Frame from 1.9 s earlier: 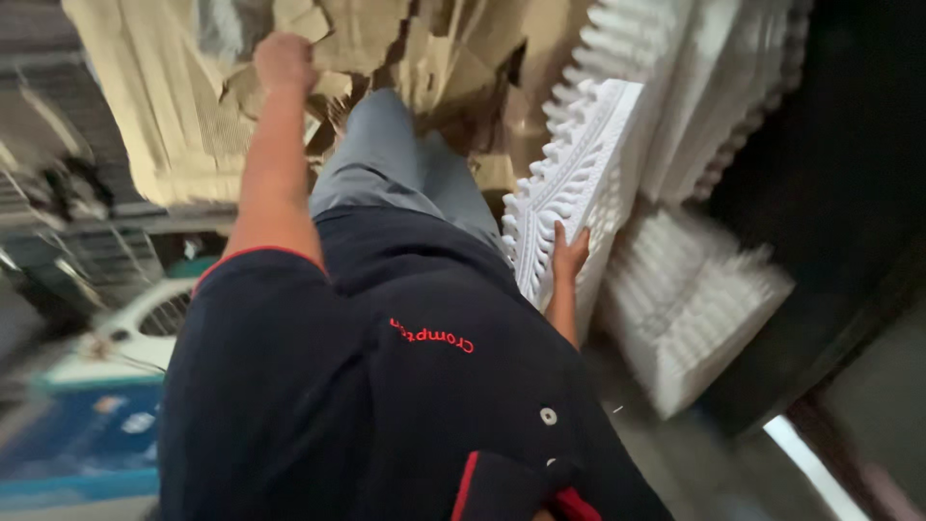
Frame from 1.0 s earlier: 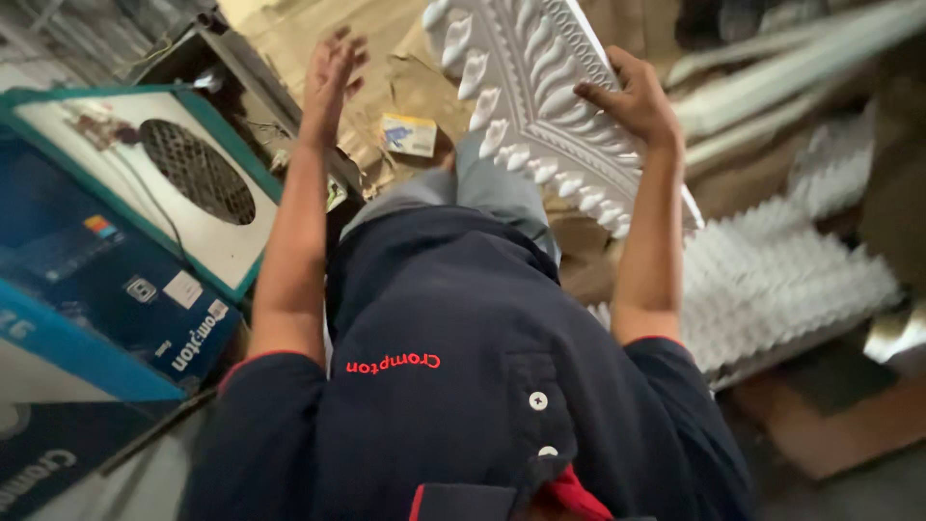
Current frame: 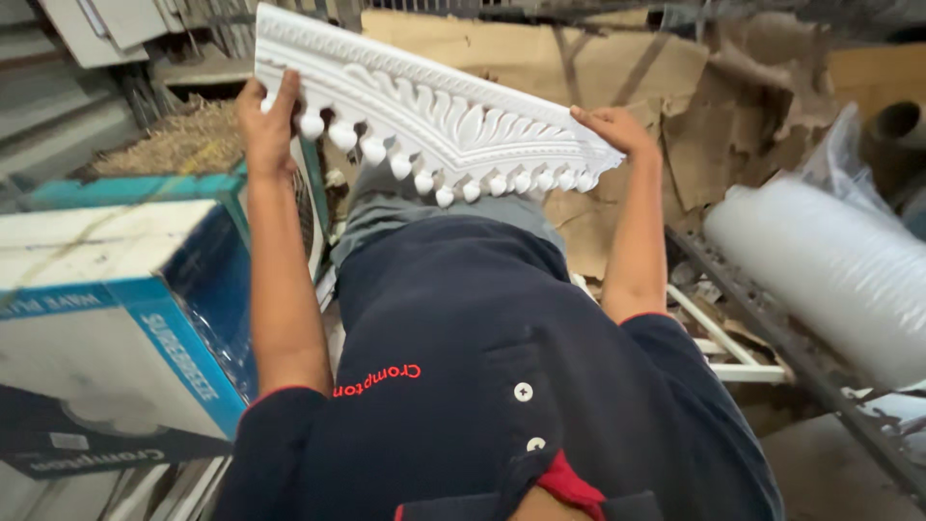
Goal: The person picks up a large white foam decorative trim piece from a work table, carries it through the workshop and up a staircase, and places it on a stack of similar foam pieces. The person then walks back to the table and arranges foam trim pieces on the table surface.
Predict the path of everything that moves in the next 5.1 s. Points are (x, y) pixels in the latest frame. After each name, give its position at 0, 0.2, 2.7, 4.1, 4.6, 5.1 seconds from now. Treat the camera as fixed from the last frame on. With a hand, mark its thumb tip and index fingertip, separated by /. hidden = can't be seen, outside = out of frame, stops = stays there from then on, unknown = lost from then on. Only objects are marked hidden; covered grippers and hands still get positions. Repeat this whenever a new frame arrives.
white carved foam trim bundle: (441, 123) (425, 89) hidden hidden hidden hidden
left hand: (293, 77)/(289, 78) (248, 28)/(252, 36) unknown
right hand: (576, 109)/(587, 129) (563, 60)/(584, 88) unknown

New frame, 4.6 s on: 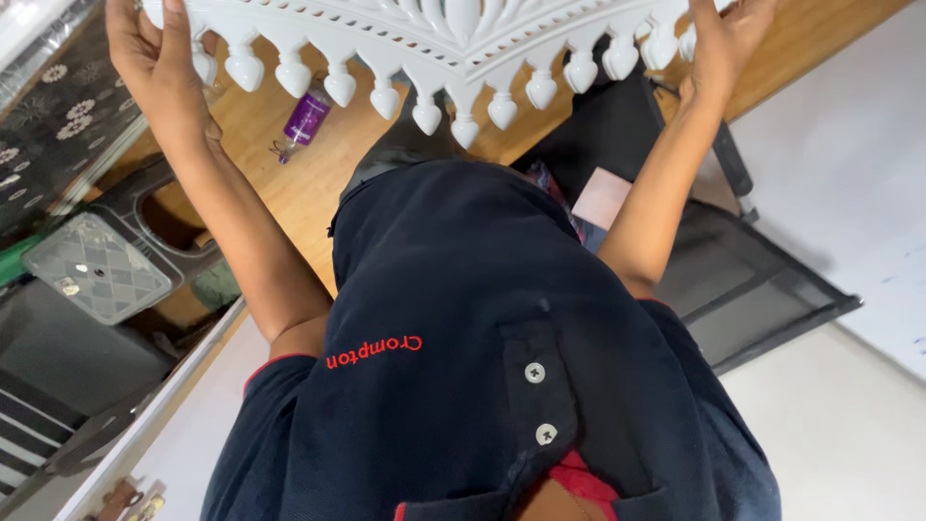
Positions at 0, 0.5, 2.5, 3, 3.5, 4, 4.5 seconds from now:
white carved foam trim bundle: (460, 41) outside hidden hidden hidden hidden hidden

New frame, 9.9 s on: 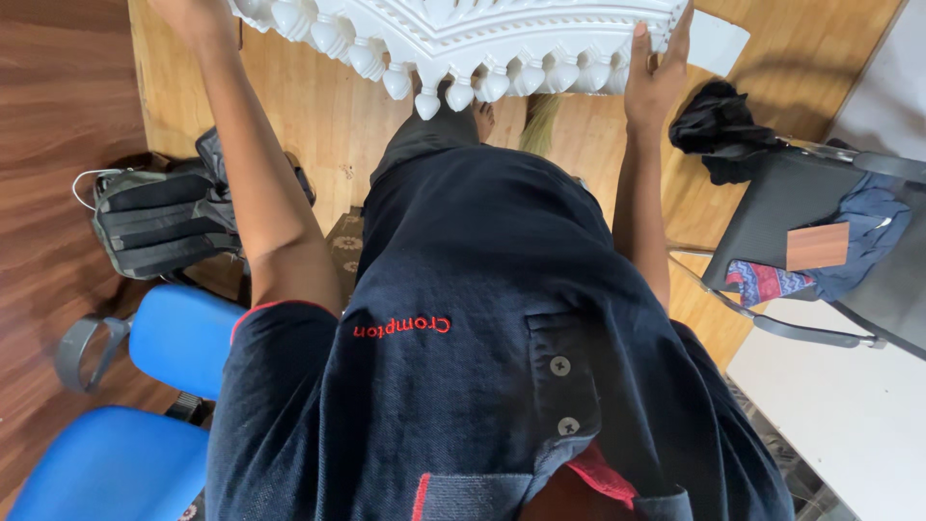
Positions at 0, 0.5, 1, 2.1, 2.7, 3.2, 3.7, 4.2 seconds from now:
white carved foam trim bundle: (441, 32) (450, 23) outside outside stops

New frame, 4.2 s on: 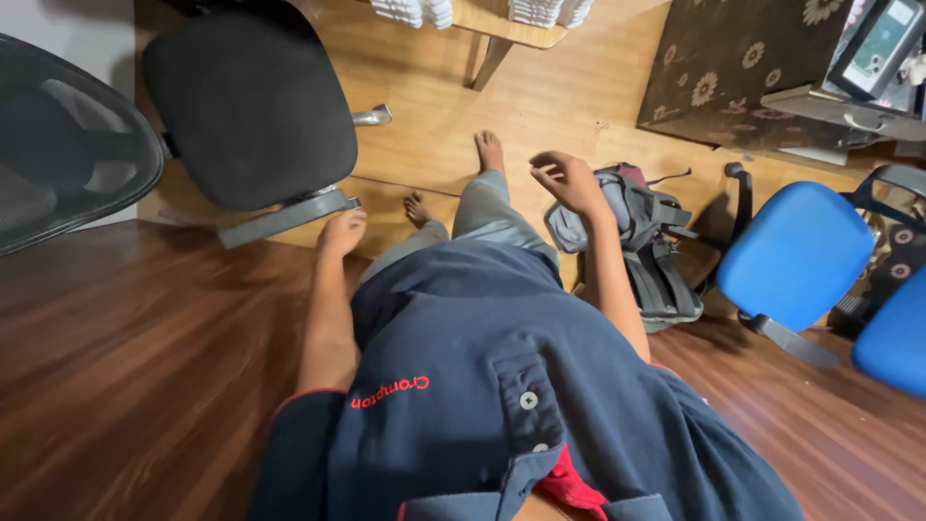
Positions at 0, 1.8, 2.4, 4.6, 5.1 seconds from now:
white carved foam trim bundle: (550, 12) (550, 12) (550, 12) (550, 12) outside
stack of white carved foam trims: (412, 12) outside outside outside outside
left hand: (366, 213)/(366, 204) outside outside outside outside
right hand: (531, 171)/(532, 161) outside outside unknown

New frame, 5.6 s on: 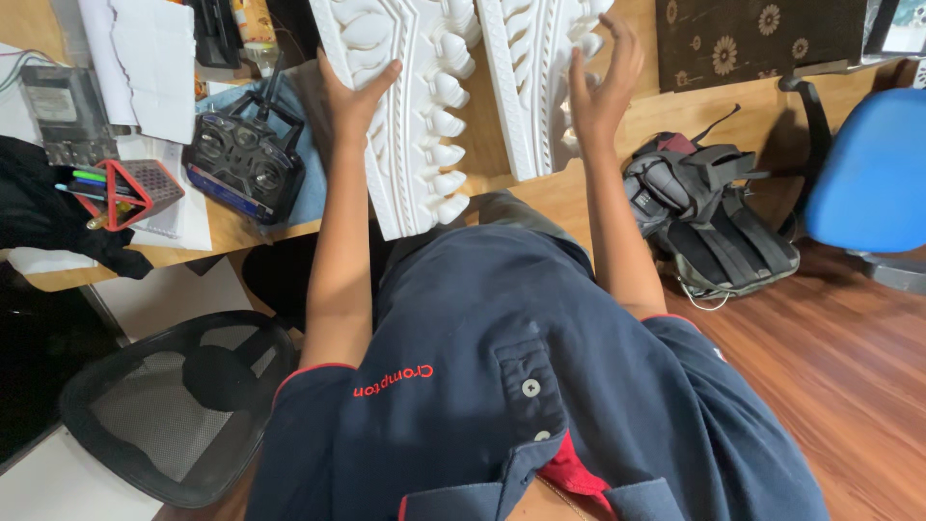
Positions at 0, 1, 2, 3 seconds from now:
stack of white carved foam trims: (402, 90) (397, 96) (375, 103) (391, 105)
left hand: (406, 56)/(329, 22) (341, 60)/(326, 47) (348, 79)/(328, 54) (390, 105)/(332, 59)
right hand: (576, 47)/(605, 13) (463, 93)/(430, 103) (430, 109)/(443, 95) (461, 188)/(455, 168)

